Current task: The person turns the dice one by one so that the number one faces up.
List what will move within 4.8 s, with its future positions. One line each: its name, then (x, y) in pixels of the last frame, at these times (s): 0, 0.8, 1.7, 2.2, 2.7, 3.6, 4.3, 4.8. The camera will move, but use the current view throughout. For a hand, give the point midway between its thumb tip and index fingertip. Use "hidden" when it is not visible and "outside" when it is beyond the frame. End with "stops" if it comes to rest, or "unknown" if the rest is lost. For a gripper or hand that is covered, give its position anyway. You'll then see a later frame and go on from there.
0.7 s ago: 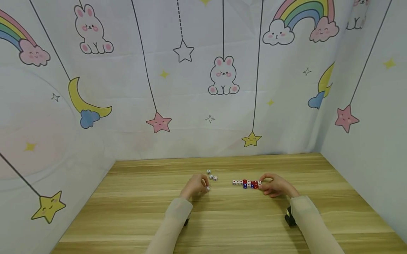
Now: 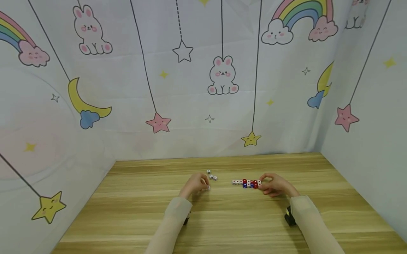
white die: (209, 188) (208, 189) (208, 188) (208, 188) (210, 189) (213, 188) (233, 187) (238, 185)
left hand: (206, 185) (205, 188) (206, 186) (206, 185) (206, 187) (210, 187) (227, 186) (230, 189)

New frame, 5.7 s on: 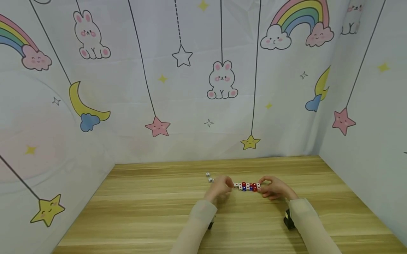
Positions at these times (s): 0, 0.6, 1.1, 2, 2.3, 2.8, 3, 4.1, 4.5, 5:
white die: (214, 181) (215, 182) (214, 184) (214, 189) (216, 189) (231, 190) (232, 190) (237, 189) stops
left hand: (227, 186) (212, 180) (212, 187) (211, 189) (213, 189) (225, 189) (227, 189) (228, 190) (210, 177) (207, 178)

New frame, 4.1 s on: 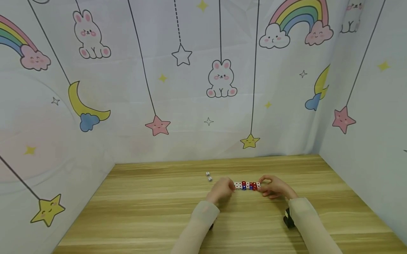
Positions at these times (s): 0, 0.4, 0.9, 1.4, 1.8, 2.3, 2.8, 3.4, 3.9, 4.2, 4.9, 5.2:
white die: (210, 179) (210, 178) (210, 178) (209, 180) (208, 184) (208, 183) (208, 185) (207, 186) stops
left hand: (228, 189) (210, 176) (207, 178) (205, 178) (205, 182) (205, 183) (205, 184) (205, 185) (203, 183) (202, 183) stops

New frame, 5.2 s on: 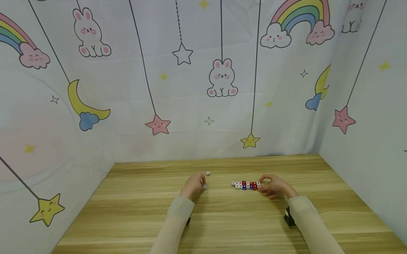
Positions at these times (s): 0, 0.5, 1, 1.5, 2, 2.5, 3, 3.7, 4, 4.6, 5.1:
white die: (205, 186) (205, 187) (205, 186) (205, 186) (205, 186) (205, 186) (205, 186) (204, 186) (206, 186) (229, 185) (231, 186)
left hand: (202, 186) (202, 186) (203, 186) (203, 185) (203, 185) (201, 185) (202, 185) (202, 185) (204, 184) (224, 184) (226, 185)

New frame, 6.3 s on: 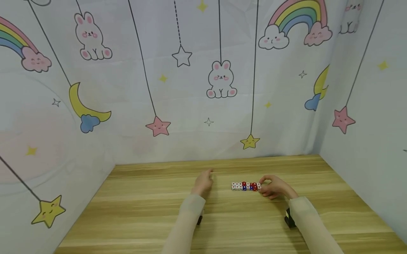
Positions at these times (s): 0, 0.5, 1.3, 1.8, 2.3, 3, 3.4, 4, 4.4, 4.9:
white die: (208, 176) (208, 177) (205, 185) (204, 187) (211, 186) (228, 185) stops
left hand: (209, 174) (206, 176) (203, 186) (201, 187) (209, 186) (223, 185) stops

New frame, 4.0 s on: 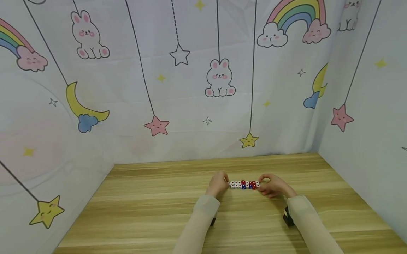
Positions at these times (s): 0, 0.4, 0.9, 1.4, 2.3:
white die: (240, 186) (239, 186) (238, 186) (233, 187) (218, 187)
white die: (236, 186) (236, 186) (234, 186) (230, 187) (215, 187)
white die: (232, 186) (232, 186) (231, 186) (227, 187) (211, 187)
white die: (229, 183) (229, 183) (227, 184) (223, 184) (208, 184)
block of red, white and blue dice: (245, 185) (245, 185) (243, 185) (239, 185) (224, 185)
left hand: (224, 183) (224, 183) (223, 184) (219, 184) (204, 185)
right hand: (253, 185) (253, 184) (251, 184) (247, 184) (232, 184)

